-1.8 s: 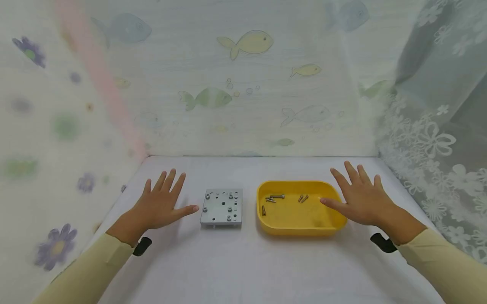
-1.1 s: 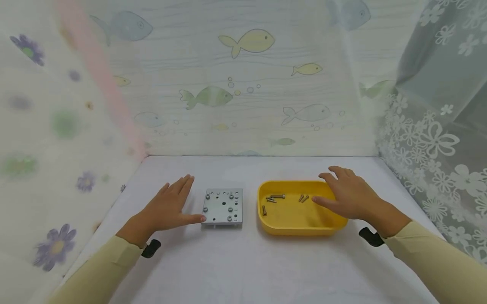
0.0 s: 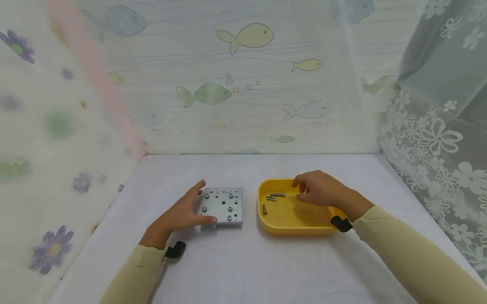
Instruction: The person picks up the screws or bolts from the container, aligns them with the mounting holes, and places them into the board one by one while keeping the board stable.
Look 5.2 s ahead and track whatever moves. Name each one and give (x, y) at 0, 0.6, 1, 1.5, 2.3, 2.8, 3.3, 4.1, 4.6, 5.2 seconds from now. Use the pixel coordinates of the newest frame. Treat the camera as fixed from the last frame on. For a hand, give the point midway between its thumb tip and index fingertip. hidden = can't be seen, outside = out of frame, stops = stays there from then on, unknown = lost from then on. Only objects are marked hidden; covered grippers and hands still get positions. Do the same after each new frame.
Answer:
long silver bolt: (279, 195) (279, 195) (279, 195) (278, 196) (279, 193) (276, 183) (264, 173) (238, 182) (229, 196) (226, 200)
left hand: (209, 199) (207, 204) stops
right hand: (292, 193) (285, 195) (283, 196) (281, 198) (282, 194) (279, 184) (269, 174) (241, 181) (230, 194) (225, 198)

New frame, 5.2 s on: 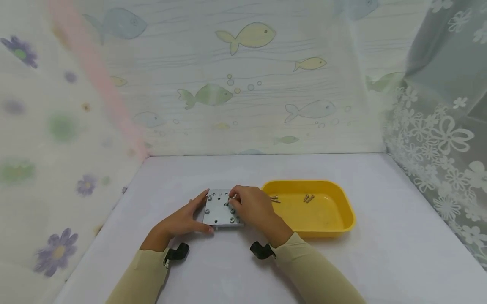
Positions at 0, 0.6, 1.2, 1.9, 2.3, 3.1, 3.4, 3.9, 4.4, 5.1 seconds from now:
right hand: (227, 200) (224, 202) (224, 205) (223, 204) (223, 201) (239, 192) (248, 189) (264, 190) (272, 194) (275, 198)

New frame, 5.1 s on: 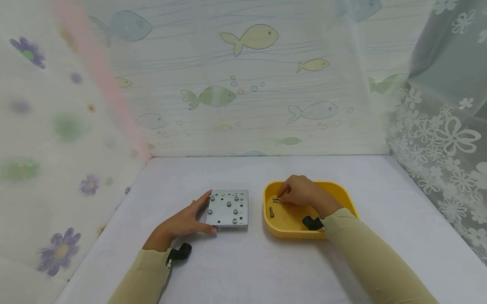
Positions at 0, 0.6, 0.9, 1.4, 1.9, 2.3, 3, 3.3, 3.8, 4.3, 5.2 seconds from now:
small silver screw: (276, 199) (276, 200) (276, 201) (277, 201) (272, 189) (268, 186) (256, 197) (248, 205) (242, 213) (240, 216) (240, 217)
right hand: (278, 199) (278, 202) (278, 203) (279, 201) (273, 190) (269, 184) (255, 198) (247, 205) (239, 211) (237, 215) (237, 217)

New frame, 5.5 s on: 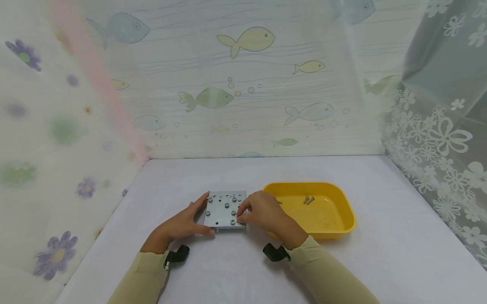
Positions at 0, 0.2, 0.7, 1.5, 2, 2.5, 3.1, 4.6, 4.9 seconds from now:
short dark steel screw: (269, 213) (269, 213) (269, 213) (269, 213) (269, 213) (269, 213) (269, 213) (272, 205) (273, 198)
right hand: (235, 219) (235, 219) (235, 218) (243, 204) (258, 199) (270, 207) (271, 215) (270, 204) (271, 199)

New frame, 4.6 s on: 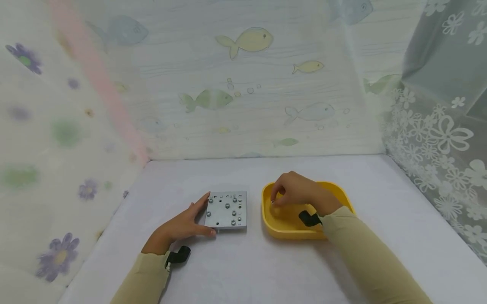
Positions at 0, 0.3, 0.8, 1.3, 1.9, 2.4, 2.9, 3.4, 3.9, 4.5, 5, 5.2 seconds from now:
short dark steel screw: (272, 205) (273, 198) (269, 193) (257, 197) (241, 205) (242, 204) (243, 206) stops
right hand: (270, 204) (272, 199) (268, 194) (255, 196) (239, 205) (239, 203) (240, 204) stops

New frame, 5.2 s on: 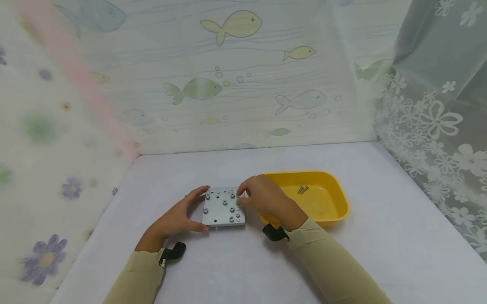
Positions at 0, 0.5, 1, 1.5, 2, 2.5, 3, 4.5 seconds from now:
right hand: (236, 200) (243, 191) (256, 185) (271, 183) (289, 183) (300, 188) stops

